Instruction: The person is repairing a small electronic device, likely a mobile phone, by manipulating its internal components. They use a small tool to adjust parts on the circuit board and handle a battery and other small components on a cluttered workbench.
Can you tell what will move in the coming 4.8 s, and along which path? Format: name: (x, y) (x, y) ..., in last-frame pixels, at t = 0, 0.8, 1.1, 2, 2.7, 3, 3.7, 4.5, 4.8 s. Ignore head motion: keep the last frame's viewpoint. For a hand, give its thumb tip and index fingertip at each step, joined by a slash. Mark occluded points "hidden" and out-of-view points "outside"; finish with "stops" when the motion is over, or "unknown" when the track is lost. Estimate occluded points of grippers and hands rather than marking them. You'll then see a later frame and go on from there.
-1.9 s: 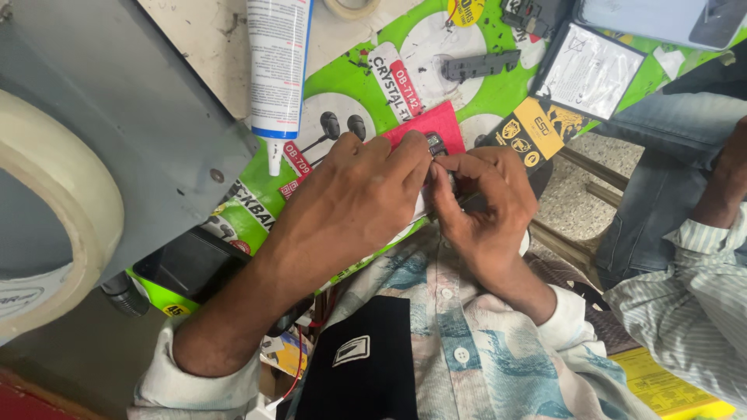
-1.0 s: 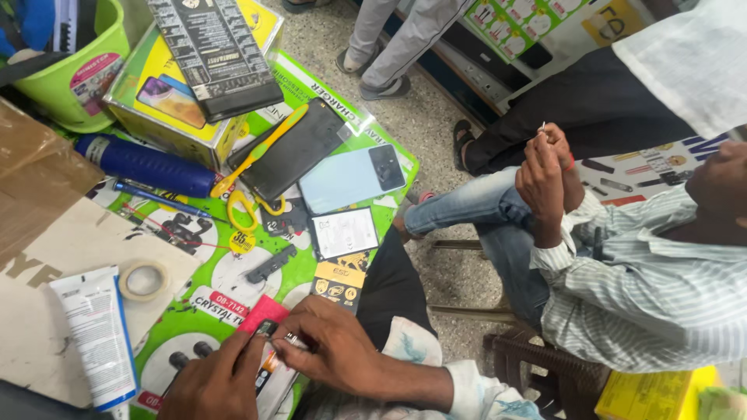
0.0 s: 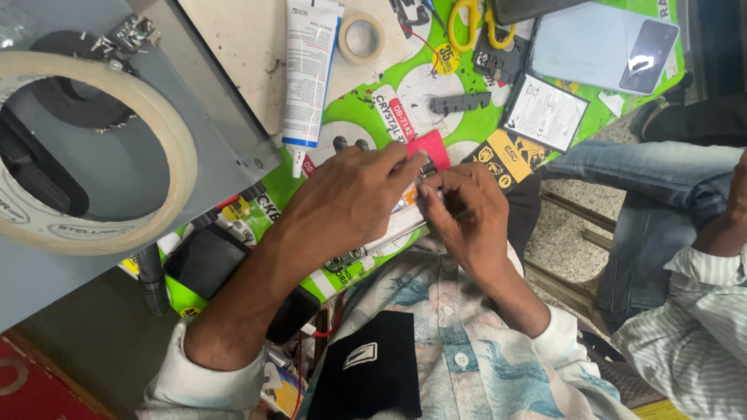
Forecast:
left hand: (388, 193)/(416, 158) (408, 196)/(418, 180) (418, 197)/(413, 188) (415, 202)/(416, 198) (428, 203)/(434, 202) (428, 201)/(431, 197) (429, 206)/(418, 214) (425, 197)/(417, 195) (414, 200)/(414, 189)
right hand: (423, 193)/(430, 180) (427, 203)/(432, 190) (433, 196)/(441, 184) (446, 194)/(449, 184) (450, 200)/(451, 187) (451, 200)/(449, 186) (440, 213)/(444, 189) (436, 226)/(442, 194) (447, 212)/(443, 193)

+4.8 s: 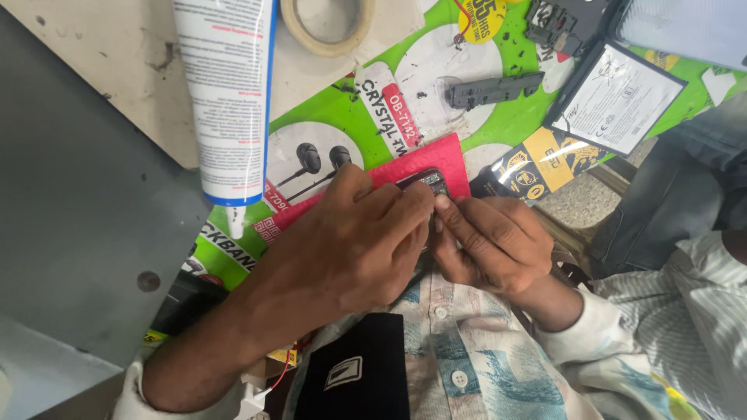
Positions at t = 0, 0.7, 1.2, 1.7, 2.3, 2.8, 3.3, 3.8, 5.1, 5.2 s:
left hand: (405, 229)/(405, 210) (432, 229)/(421, 224) (439, 239)/(420, 236) (407, 220)/(405, 202) (414, 209)/(406, 191) (410, 210)/(405, 204) (413, 209)/(407, 193) (418, 212)/(409, 198) (426, 234)/(416, 199) (426, 232)/(414, 200)
right hand: (446, 218)/(445, 200) (459, 213)/(462, 205) (462, 203)/(457, 199) (446, 209)/(451, 202) (465, 193)/(473, 188) (453, 205)/(453, 190) (454, 205)/(456, 190) (453, 203)/(451, 186) (450, 215)/(448, 200) (446, 215)/(447, 200)

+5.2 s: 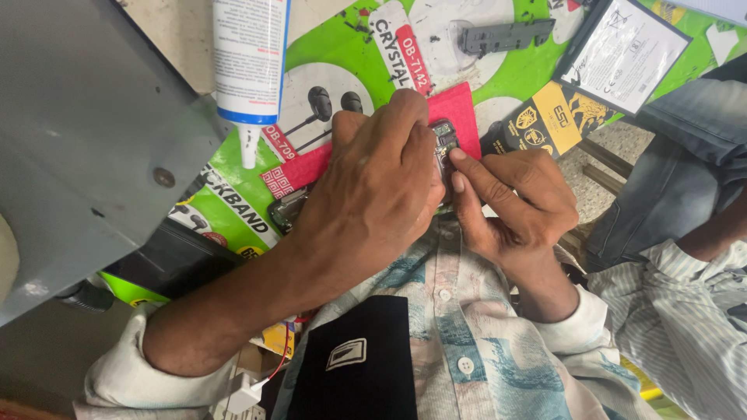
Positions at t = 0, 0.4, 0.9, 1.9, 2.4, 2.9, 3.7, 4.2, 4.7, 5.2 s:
opened smartphone with exposed battery: (370, 192) (371, 191) (376, 201) (376, 209) (373, 201) (365, 190) (364, 184) (369, 190) (360, 199) (358, 189)
left hand: (437, 183)/(427, 145) (436, 178)/(428, 152) (407, 163)/(409, 126) (421, 179)/(415, 155) (418, 170)/(418, 146) (415, 163)/(416, 144) (412, 162)/(409, 122) (412, 161)/(417, 123) (415, 168)/(418, 139) (412, 160)/(417, 136)
right hand: (456, 174)/(458, 154) (454, 176)/(457, 155) (451, 162)/(472, 145) (447, 148)/(464, 138) (445, 141)/(465, 134) (439, 144)/(466, 142) (448, 141)/(482, 139) (449, 135)/(489, 137) (458, 174)/(457, 148) (455, 175)/(442, 141)

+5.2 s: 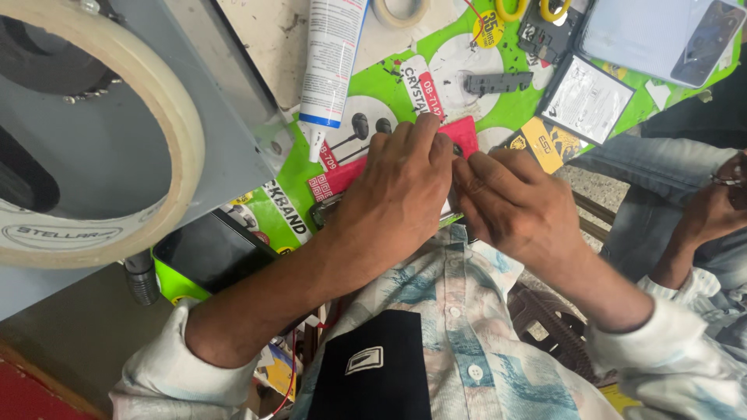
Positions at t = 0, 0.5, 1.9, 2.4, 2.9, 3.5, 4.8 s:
opened smartphone with exposed battery: (391, 203) (398, 211) (400, 211) (397, 214) (389, 228) (396, 221) (403, 216)
left hand: (434, 178)/(438, 159) (437, 186)/(440, 167) (432, 181)/(437, 161) (424, 182)/(423, 163) (420, 178)/(410, 176) (419, 175)/(414, 165) (417, 167)/(416, 158)
right hand: (468, 193)/(457, 162) (504, 176)/(489, 154) (467, 179)/(462, 168) (460, 176)/(465, 160) (438, 184)/(438, 164) (448, 188)/(461, 165) (452, 203)/(459, 185)

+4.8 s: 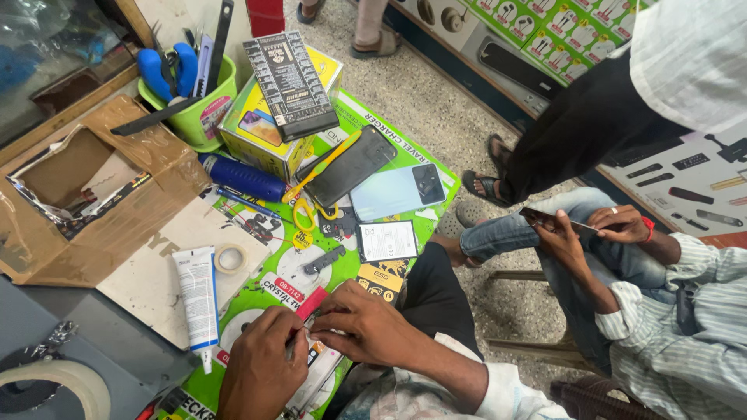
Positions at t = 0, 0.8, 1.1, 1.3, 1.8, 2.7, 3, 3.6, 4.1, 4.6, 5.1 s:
opened smartphone with exposed battery: (300, 371) (305, 369) (312, 361) (314, 362) (316, 362) (312, 364) (312, 361) (313, 359) (312, 361) (310, 361) (307, 356)
left hand: (303, 334)/(296, 330) (304, 331)/(301, 326) (309, 330)/(309, 325) (307, 333)/(307, 331) (302, 341)/(304, 339) (310, 333)/(313, 327) (311, 334)/(315, 325) (318, 326)/(317, 323) (317, 332)/(319, 323) (319, 338)/(317, 331) (324, 332)/(324, 327)
right hand: (324, 344)/(315, 332) (336, 329)/(329, 314) (345, 316)/(333, 307) (343, 316)/(337, 303) (342, 317)/(335, 304) (347, 322)/(335, 311) (349, 322)/(332, 314) (349, 321)/(336, 314) (353, 318)/(333, 314) stops

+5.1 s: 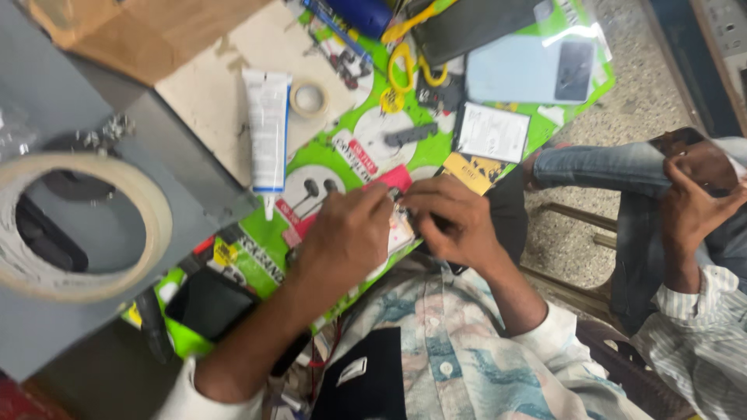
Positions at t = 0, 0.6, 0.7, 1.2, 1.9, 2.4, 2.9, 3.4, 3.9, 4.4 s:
left hand: (387, 217)/(388, 212) (372, 199)/(373, 193) (373, 201)/(373, 195) (356, 207)/(356, 204) (380, 195)/(378, 191) (385, 190)/(382, 187) stops
right hand: (423, 212)/(406, 201) (420, 203)/(411, 195) (412, 205)/(410, 194) (401, 212)/(409, 190) (400, 219)/(406, 194) (402, 216)/(408, 194) (406, 221)/(400, 206) (416, 215)/(407, 204) (413, 227)/(403, 215) (424, 199)/(418, 187)

